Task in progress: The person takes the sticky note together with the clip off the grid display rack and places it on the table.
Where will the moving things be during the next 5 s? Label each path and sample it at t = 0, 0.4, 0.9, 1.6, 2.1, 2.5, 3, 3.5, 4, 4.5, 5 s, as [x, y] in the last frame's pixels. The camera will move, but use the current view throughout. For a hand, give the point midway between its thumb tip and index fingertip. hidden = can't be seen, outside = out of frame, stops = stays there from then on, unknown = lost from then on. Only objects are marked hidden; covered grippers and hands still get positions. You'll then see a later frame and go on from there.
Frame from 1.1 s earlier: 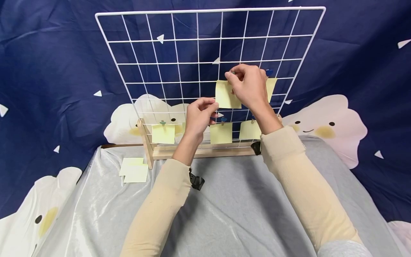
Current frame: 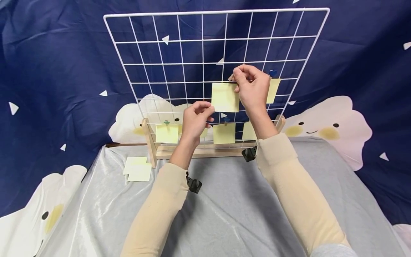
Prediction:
yellow sticky note: [225, 97] [218, 102] [207, 109] [191, 115] [183, 122] [176, 128] [166, 137] [152, 147] [146, 157] [146, 165] [141, 168]
wooden clip with green heart: [232, 78] [237, 77] [246, 83] [254, 94] [262, 104] [270, 112] [277, 130] [280, 144] [279, 155] [279, 160] [279, 162]
left hand: [218, 107] [211, 112] [200, 118] [185, 125] [177, 131] [171, 137] [161, 147] [148, 156] [142, 166] [141, 173] [137, 177]
right hand: [238, 70] [243, 71] [252, 76] [259, 88] [269, 99] [278, 109] [285, 128] [287, 141] [287, 151] [287, 156] [286, 156]

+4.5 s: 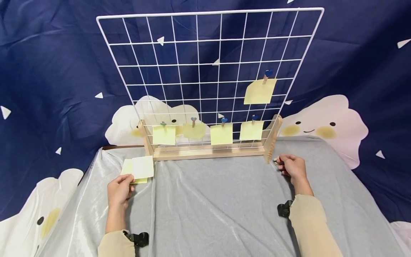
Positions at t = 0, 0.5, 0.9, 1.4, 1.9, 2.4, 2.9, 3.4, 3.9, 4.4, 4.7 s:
wooden clip with green heart: [277, 160] [277, 162] [277, 161] [277, 161] [284, 166] stops
left hand: [138, 175] [134, 180] [133, 180] [133, 176] [131, 170] [154, 158] [183, 148] [204, 137] [223, 126] [232, 120] [239, 116]
right hand: [285, 155] [284, 156] [284, 156] [286, 155] [289, 143] [289, 124] [285, 106] [282, 95] [282, 80] [277, 72] [273, 71]

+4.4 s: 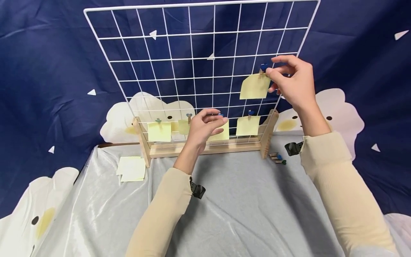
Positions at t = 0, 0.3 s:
left hand: [228, 116] [235, 111]

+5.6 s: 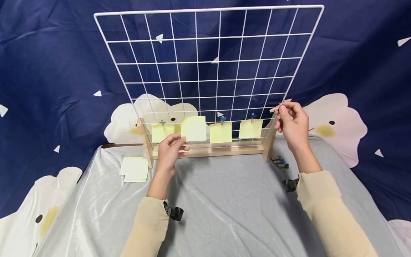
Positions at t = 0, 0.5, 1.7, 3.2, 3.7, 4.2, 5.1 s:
yellow sticky note with curled corner: [193, 128] [186, 133] [173, 149] [170, 165] [167, 167] stops
wooden clip with blue heart: [277, 107] [277, 117] [280, 140] [278, 157] [277, 157] [277, 158] hidden
left hand: [190, 137] [183, 142] [172, 158] [166, 170] [161, 172] [160, 169] [204, 158]
right hand: [285, 106] [284, 115] [287, 137] [285, 151] [285, 154] [287, 149] [278, 136]

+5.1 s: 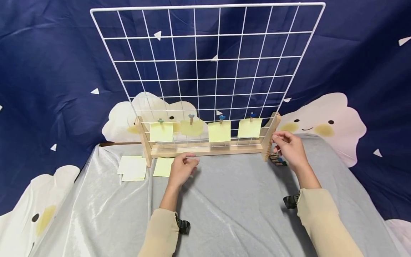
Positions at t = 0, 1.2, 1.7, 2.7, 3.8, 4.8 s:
yellow sticky note: [249, 128] [249, 128] [249, 128] [244, 132] [215, 143] [196, 153]
wooden clip with dark blue top: [252, 116] [252, 116] [253, 116] [254, 119] [259, 129] [272, 142]
left hand: [203, 157] [244, 141] [248, 136] [241, 139] [212, 150] [192, 158]
right hand: [278, 135] [264, 116] [258, 113] [261, 115] [267, 127] [278, 137]

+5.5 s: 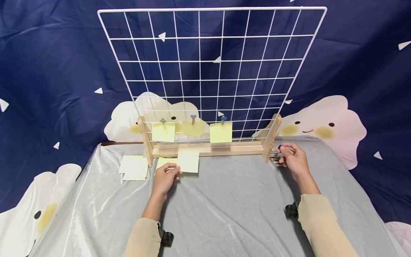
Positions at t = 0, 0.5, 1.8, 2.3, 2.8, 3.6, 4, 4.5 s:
left hand: [184, 167] [180, 170] [179, 170] [186, 166] [197, 160] [206, 152] [210, 148] [217, 142]
right hand: [285, 147] [284, 150] [285, 150] [277, 147] [265, 140] [244, 127] [236, 122] [230, 117]

